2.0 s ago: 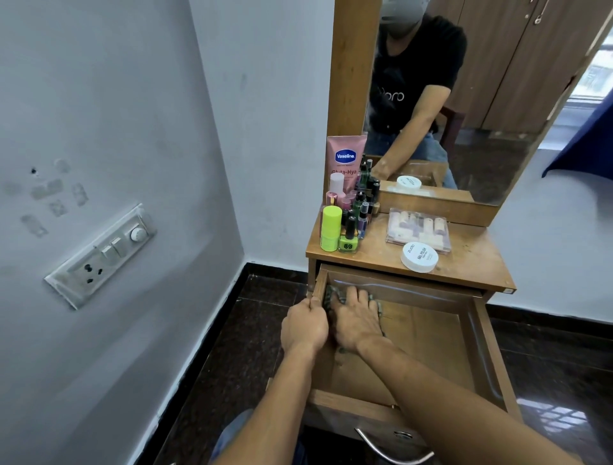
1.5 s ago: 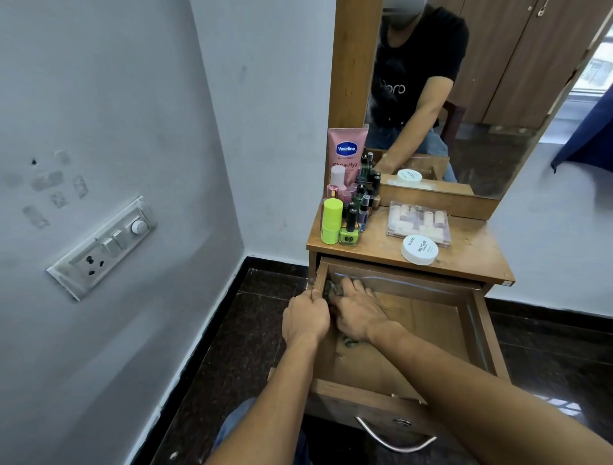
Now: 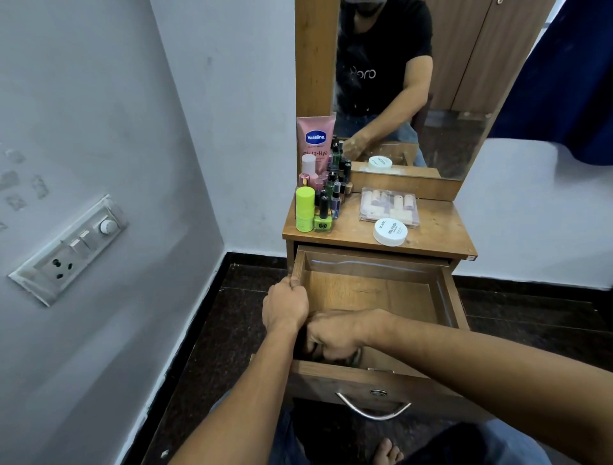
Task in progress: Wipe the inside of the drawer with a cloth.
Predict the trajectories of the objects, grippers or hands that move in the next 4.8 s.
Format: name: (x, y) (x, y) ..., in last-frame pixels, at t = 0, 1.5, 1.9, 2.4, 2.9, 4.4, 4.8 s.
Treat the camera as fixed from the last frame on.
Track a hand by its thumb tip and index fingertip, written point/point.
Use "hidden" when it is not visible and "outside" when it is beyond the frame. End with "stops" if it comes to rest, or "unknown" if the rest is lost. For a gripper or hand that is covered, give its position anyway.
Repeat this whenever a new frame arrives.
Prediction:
green checked cloth: (330, 353) (426, 359) (455, 367) (440, 342) (427, 305) (401, 274) (394, 268)
right hand: (328, 345)/(328, 356) (429, 352)/(412, 362) (446, 360)/(445, 359) (436, 331)/(433, 326) (422, 294)/(420, 290) (417, 277)/(427, 275) (395, 269)/(420, 273)

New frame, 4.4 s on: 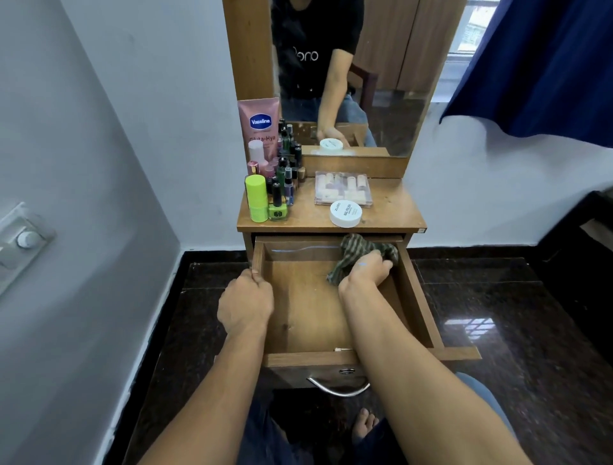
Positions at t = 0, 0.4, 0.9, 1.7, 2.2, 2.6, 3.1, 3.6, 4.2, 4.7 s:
green checked cloth: (360, 253) (354, 248) (304, 251) (270, 257) (280, 318) (256, 286) (259, 248) (317, 256) (383, 285) (377, 263)
left hand: (251, 269)/(252, 276) (252, 271)/(253, 277) (252, 270)/(256, 278) (239, 262)/(241, 279) (213, 260)/(235, 289) (194, 263)/(219, 280) (234, 268)/(240, 288) (242, 277)/(244, 294) stops
right hand: (375, 254)/(384, 251) (354, 249)/(378, 250) (288, 255)/(316, 251) (260, 255)/(259, 259) (272, 314)/(274, 322) (261, 315)/(245, 301) (253, 256)/(257, 238) (321, 261)/(320, 237) (376, 256)/(376, 247) (376, 284)/(374, 265)

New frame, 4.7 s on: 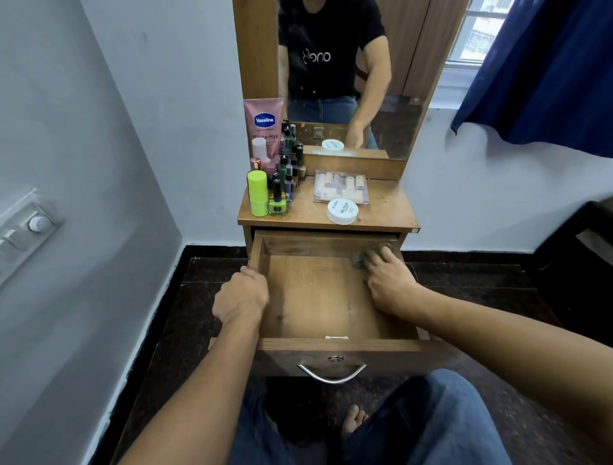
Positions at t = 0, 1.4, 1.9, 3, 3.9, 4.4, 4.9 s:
green checked cloth: (371, 261) (324, 325) (268, 329) (285, 301) (343, 314) (342, 314) (285, 305)
right hand: (369, 280)/(368, 262) (328, 310)/(332, 323) (264, 316)/(278, 330) (286, 327)/(275, 315) (379, 327)/(350, 345) (364, 332)/(345, 348) (297, 317)/(272, 313)

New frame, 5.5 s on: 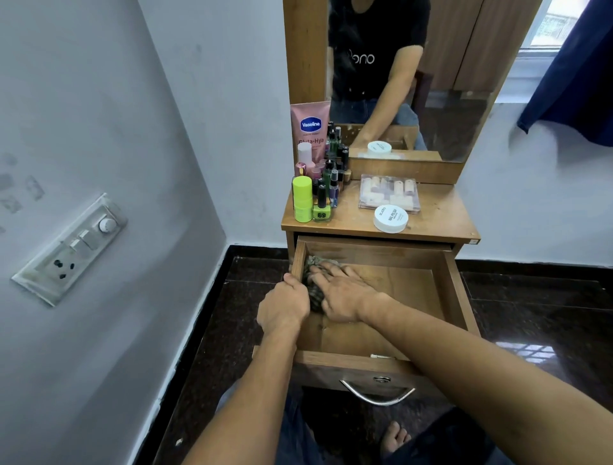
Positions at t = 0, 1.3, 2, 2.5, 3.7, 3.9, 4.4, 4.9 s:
green checked cloth: (321, 278) (384, 283) (403, 305) (400, 336) (289, 332) (292, 338) (363, 349) (418, 355)
left hand: (285, 274)/(285, 289) (285, 274)/(286, 289) (284, 273)/(284, 289) (287, 276)/(290, 290) (234, 261)/(250, 283) (243, 258)/(258, 283) (294, 256)/(288, 289) (300, 265)/(287, 299)
right hand: (323, 301)/(310, 274) (385, 300)/(384, 278) (402, 300)/(419, 275) (400, 336)/(415, 340) (292, 332)/(298, 342) (288, 333)/(301, 345) (345, 347)/(353, 362) (391, 347)/(423, 368)

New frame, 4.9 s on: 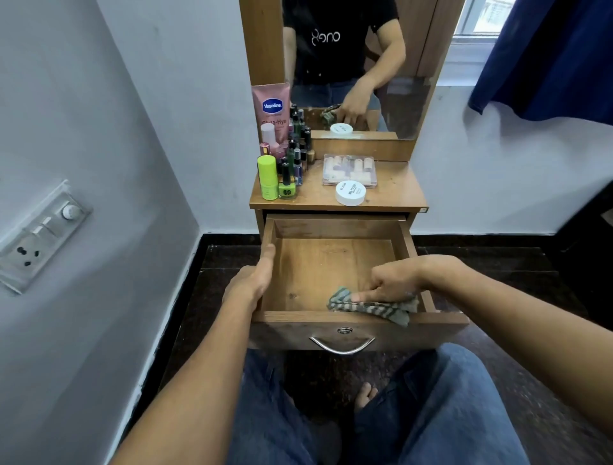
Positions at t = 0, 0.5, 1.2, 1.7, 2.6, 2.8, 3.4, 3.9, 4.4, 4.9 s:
green checked cloth: (374, 306) (397, 280) (374, 254) (386, 241) (400, 302) (377, 292) (386, 228) (419, 144) (386, 163) (388, 164)
left hand: (268, 238)/(259, 273) (279, 254)/(261, 277) (270, 263)/(254, 270) stops
right hand: (350, 302)/(378, 316) (396, 271)/(396, 261) (382, 249)/(384, 249) (385, 255)/(387, 246) (392, 301)/(399, 304) (381, 289)/(362, 299) (395, 207)/(362, 220) (427, 160)/(425, 150) (385, 169)/(391, 158) (386, 167)/(392, 150)

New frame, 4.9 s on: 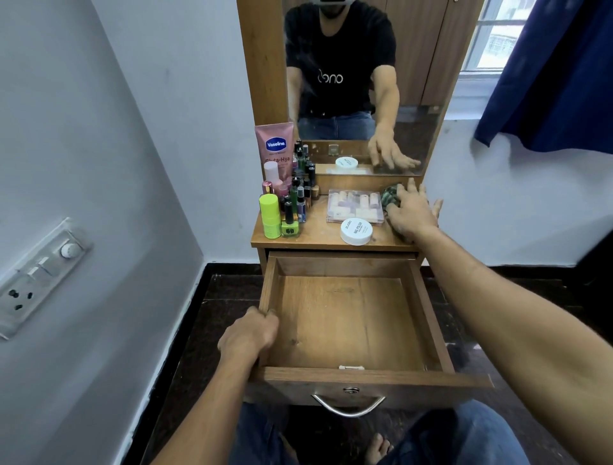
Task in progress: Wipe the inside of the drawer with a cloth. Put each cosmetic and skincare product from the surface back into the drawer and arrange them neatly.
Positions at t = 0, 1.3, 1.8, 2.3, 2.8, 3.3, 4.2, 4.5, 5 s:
green checked cloth: (395, 201) (410, 213) stops
round white cream jar: (356, 231) (334, 281) (333, 284) (337, 286) (340, 286) (340, 286) hidden hidden hidden
clear plastic cosmetics case: (354, 206) (354, 206) (354, 206) (354, 206) (354, 206) (355, 209) (356, 240) (362, 255) (368, 284)
left hand: (269, 309)/(258, 311) (311, 278)/(316, 273) (307, 290)/(311, 285) (315, 276)/(316, 272) (328, 216)/(328, 214) (333, 219)/(335, 220) (330, 254)/(330, 251) (333, 269)/(334, 258) (339, 294)/(342, 291)
right hand: (394, 205)/(399, 187) (327, 289)/(342, 274) (329, 292)/(342, 281) (333, 275)/(351, 269) (383, 213)/(385, 218) (379, 213)/(385, 220) (379, 246)/(382, 248) (388, 259)/(395, 262) (393, 290)/(402, 307)

